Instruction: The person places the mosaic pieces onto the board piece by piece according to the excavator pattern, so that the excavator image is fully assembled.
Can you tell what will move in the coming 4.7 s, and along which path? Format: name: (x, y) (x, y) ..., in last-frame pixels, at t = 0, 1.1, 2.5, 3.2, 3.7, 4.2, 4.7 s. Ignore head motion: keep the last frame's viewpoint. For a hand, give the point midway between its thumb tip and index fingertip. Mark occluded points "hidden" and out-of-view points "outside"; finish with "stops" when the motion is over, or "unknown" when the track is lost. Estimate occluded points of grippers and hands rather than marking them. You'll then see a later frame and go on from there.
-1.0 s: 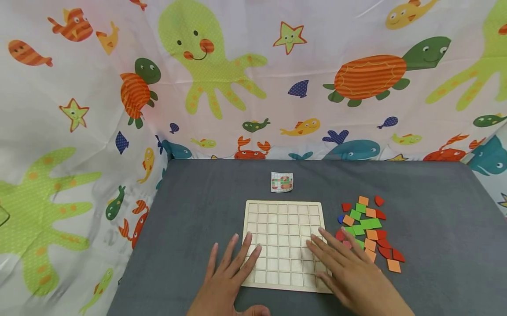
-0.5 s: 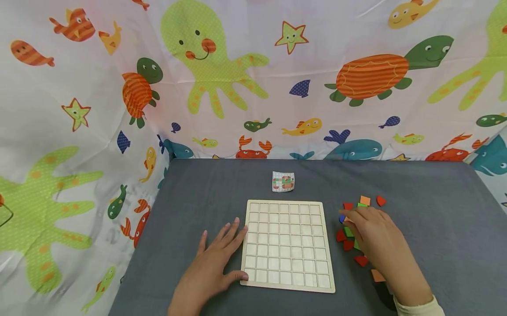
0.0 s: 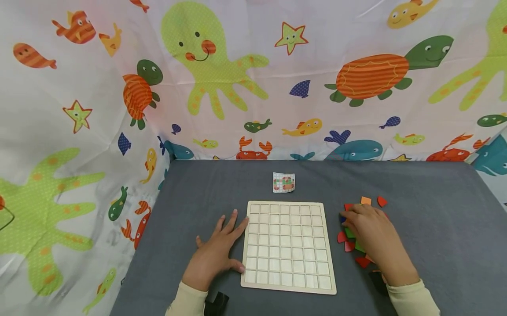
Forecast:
blue semicircle tile: (342, 219) hidden hidden hidden hidden (319, 230) (319, 228)
right hand: (342, 219) (328, 220) (319, 229) (319, 230) (318, 229) (321, 227) (340, 217)

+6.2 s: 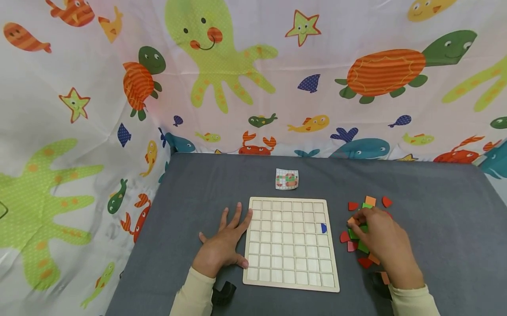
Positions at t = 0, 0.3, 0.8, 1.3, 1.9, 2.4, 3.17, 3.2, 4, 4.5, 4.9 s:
orange square tile: (352, 220) (351, 219) (351, 221) (332, 226) (322, 240) stops
right hand: (349, 224) (350, 223) (351, 224) (334, 226) (323, 239) (321, 242) (322, 242) (322, 242) (332, 235) (353, 227) (361, 232)

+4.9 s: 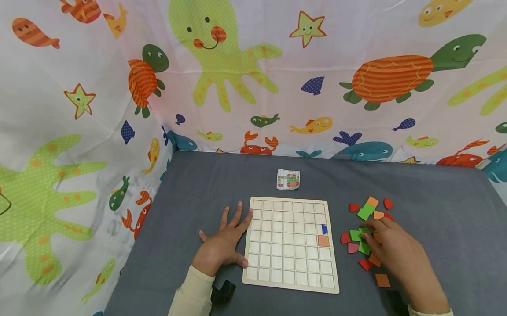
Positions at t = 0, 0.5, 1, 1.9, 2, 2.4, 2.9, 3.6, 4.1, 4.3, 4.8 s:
green square tile: (365, 231) (365, 231) (365, 232) (361, 228) (361, 228) (355, 226) (327, 223) (310, 228) stops
right hand: (362, 233) (363, 235) (362, 236) (358, 230) (358, 230) (350, 226) (323, 223) (307, 229) stops

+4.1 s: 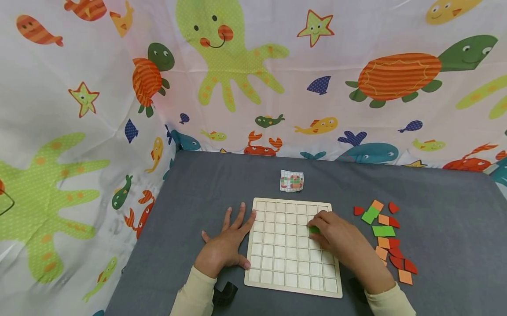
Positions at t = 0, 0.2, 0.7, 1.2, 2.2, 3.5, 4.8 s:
green square tile: (379, 231) (379, 231) (379, 231) (379, 230) (379, 229) (368, 229) (315, 242)
right hand: (311, 231) (311, 231) (311, 232) (327, 226) (374, 230) (367, 232) (316, 243)

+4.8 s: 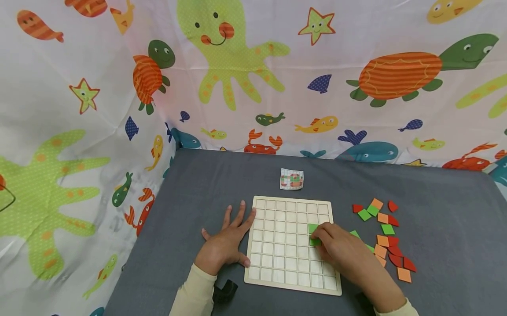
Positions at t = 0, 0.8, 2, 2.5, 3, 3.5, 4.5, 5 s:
green square tile: (364, 214) (364, 214) (364, 214) (364, 214) (364, 214) (364, 215) (363, 214) (343, 218)
right hand: (316, 242) (314, 243) (317, 239) (341, 227) (364, 217) (366, 218) (363, 217) (344, 220)

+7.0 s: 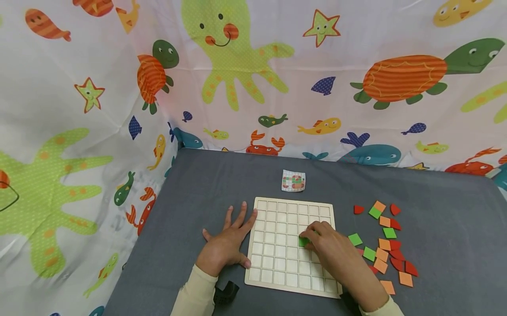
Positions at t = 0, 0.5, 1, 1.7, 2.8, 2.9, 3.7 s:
green square tile: (355, 240) (355, 240) (355, 240) hidden (359, 236) (359, 236) (336, 229)
right hand: (304, 242) (304, 242) (305, 238) (336, 232) (356, 238) (356, 238) (334, 231)

